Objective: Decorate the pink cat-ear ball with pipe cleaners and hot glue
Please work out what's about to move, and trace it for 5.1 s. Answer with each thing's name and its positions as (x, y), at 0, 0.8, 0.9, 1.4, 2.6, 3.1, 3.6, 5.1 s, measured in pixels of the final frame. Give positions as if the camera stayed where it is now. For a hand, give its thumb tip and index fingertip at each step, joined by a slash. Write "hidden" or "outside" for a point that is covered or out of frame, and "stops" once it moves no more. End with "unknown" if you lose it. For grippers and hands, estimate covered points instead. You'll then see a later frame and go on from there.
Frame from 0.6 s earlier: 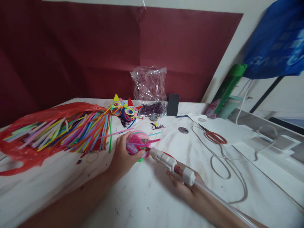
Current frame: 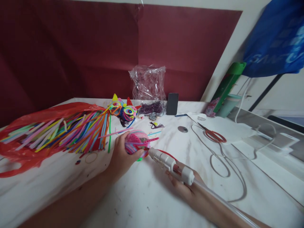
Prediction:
pink cat-ear ball: (137, 143) (137, 143) (137, 143) (129, 139) hidden (141, 150) (143, 151) (144, 152)
white hot glue gun: (170, 165) (170, 165) (173, 166) (195, 135) (185, 142) stops
red pipe cleaner: (170, 155) (169, 155) (169, 152) (167, 138) (181, 134) (184, 134) (152, 200) (104, 161)
left hand: (139, 149)/(130, 132) (139, 149)/(131, 133) (139, 149)/(130, 132) (130, 139)/(125, 134) unknown
right hand: (170, 176)/(170, 178) (170, 176)/(167, 176) (173, 176)/(169, 174) (193, 142)/(192, 145) (147, 151)/(152, 154) (152, 154)/(154, 156) (153, 152)/(152, 158) (154, 159)/(148, 157)

